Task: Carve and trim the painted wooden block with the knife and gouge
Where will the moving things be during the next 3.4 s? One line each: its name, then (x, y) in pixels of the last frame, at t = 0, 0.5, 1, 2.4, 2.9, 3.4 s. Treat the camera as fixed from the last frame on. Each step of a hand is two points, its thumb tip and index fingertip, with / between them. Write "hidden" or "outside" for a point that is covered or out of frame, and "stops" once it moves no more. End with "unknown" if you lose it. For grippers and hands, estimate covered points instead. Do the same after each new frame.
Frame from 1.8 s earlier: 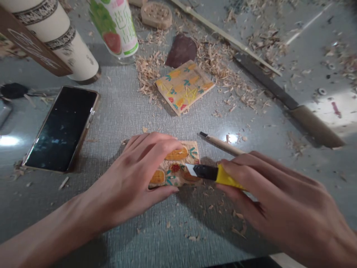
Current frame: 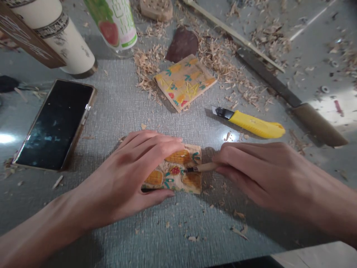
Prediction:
wooden-handled gouge: (212, 167) (210, 164) (207, 162) (230, 167) (215, 181) (225, 177)

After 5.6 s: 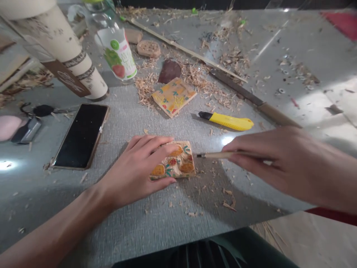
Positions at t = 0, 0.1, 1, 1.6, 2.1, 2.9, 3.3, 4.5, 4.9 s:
wooden-handled gouge: hidden (226, 159) (211, 156) (208, 151) (200, 148) (198, 150) (198, 151) (182, 147) (179, 146)
long wooden-handled metal blade: (255, 100) (255, 100) (255, 100) (255, 100) (255, 100) (255, 100) (255, 100) (250, 98) (258, 92)
carved wooden block painted with fruit: (173, 161) (173, 161) (173, 160) (173, 160) (172, 161) (172, 161) (172, 161) (180, 168) (179, 167)
left hand: (170, 174)/(177, 152) (170, 174)/(178, 150) (172, 174)/(179, 147) (174, 176)/(176, 149) (174, 174)/(176, 151) (173, 174)/(174, 153) (173, 174)/(173, 153) (190, 162)/(182, 164) (189, 161)/(182, 163)

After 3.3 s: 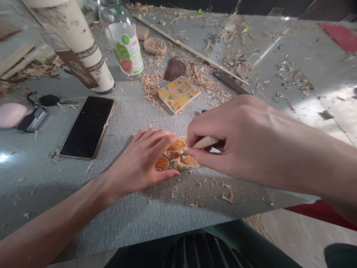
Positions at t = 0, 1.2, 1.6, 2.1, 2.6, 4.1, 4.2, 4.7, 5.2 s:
wooden-handled gouge: (204, 143) (187, 141) (184, 140) (185, 140) (185, 140) (187, 142) (187, 142) (185, 142) (186, 145)
long wooden-handled metal blade: (238, 88) (256, 100) (264, 95) (294, 97) (312, 106) (304, 164) (319, 160) (303, 178) (256, 137)
carved wooden block painted with fruit: (176, 155) (184, 160) stops
left hand: (175, 168)/(177, 147) (195, 155)/(186, 158) (193, 154)/(186, 156) (195, 154)/(186, 155) (196, 156)/(183, 155) (193, 153)/(180, 158) (193, 153)/(180, 158) (193, 153)/(181, 156) (195, 154)/(179, 158)
right hand: (204, 141)/(221, 157) (255, 110)/(261, 103) (262, 117)/(270, 109) (298, 130)/(299, 123) (320, 146)/(316, 136) (336, 198)/(324, 181) (329, 196)/(321, 179) (321, 205)/(315, 187) unknown

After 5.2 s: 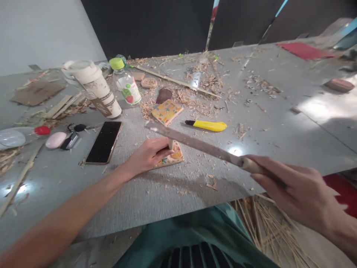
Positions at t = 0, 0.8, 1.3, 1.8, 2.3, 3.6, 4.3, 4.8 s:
wooden-handled gouge: (171, 144) (169, 140) (167, 148) (145, 141) (151, 149) (155, 149) (156, 150) (161, 143)
long wooden-handled metal blade: (213, 132) (191, 115) (192, 114) (163, 125) (160, 131) (161, 132) (165, 129) (223, 94)
carved wooden block painted with fruit: (171, 155) (172, 149) (174, 143) (171, 154) (169, 151) (169, 150) (170, 147) (171, 151)
left hand: (176, 149)/(168, 156) (173, 146)/(172, 152) (176, 150)/(178, 150) (169, 145)/(170, 143) (170, 150)/(170, 148) (170, 150)/(173, 148) (168, 150)/(171, 151) (168, 147)/(169, 155)

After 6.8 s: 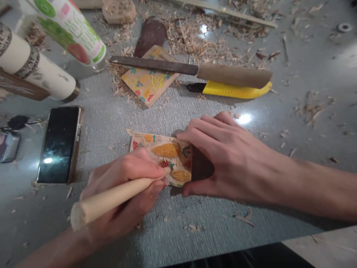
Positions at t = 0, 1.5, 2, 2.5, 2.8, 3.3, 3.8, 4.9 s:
wooden-handled gouge: (126, 191) (121, 202) (119, 192) (118, 182) (117, 179) (117, 174) (112, 206) (111, 214)
right hand: (177, 192)/(181, 151) (175, 193)/(180, 151) (176, 195)/(181, 149) (176, 193)/(181, 150) (175, 189)/(181, 152) (179, 184)/(183, 156) (177, 188)/(179, 151) (178, 187)/(178, 151)

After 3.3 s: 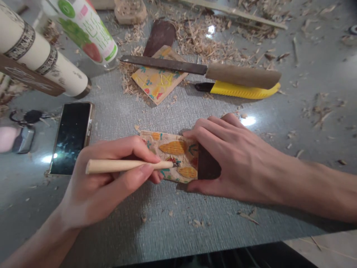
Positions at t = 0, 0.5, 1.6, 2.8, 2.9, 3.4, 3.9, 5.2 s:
wooden-handled gouge: (131, 165) (125, 195) (125, 202) (135, 205) (133, 207) (151, 199) (130, 206) (129, 193)
left hand: (162, 162)/(165, 171) (157, 186)/(182, 196) (155, 184)/(176, 197) (159, 177)/(175, 194) (155, 180)/(174, 196) (160, 194)/(183, 204) (157, 181)/(171, 198) (155, 181)/(174, 196)
right hand: (185, 180)/(190, 154) (183, 184)/(186, 148) (184, 183)/(185, 148) (183, 183)/(186, 149) (183, 183)/(185, 147) stops

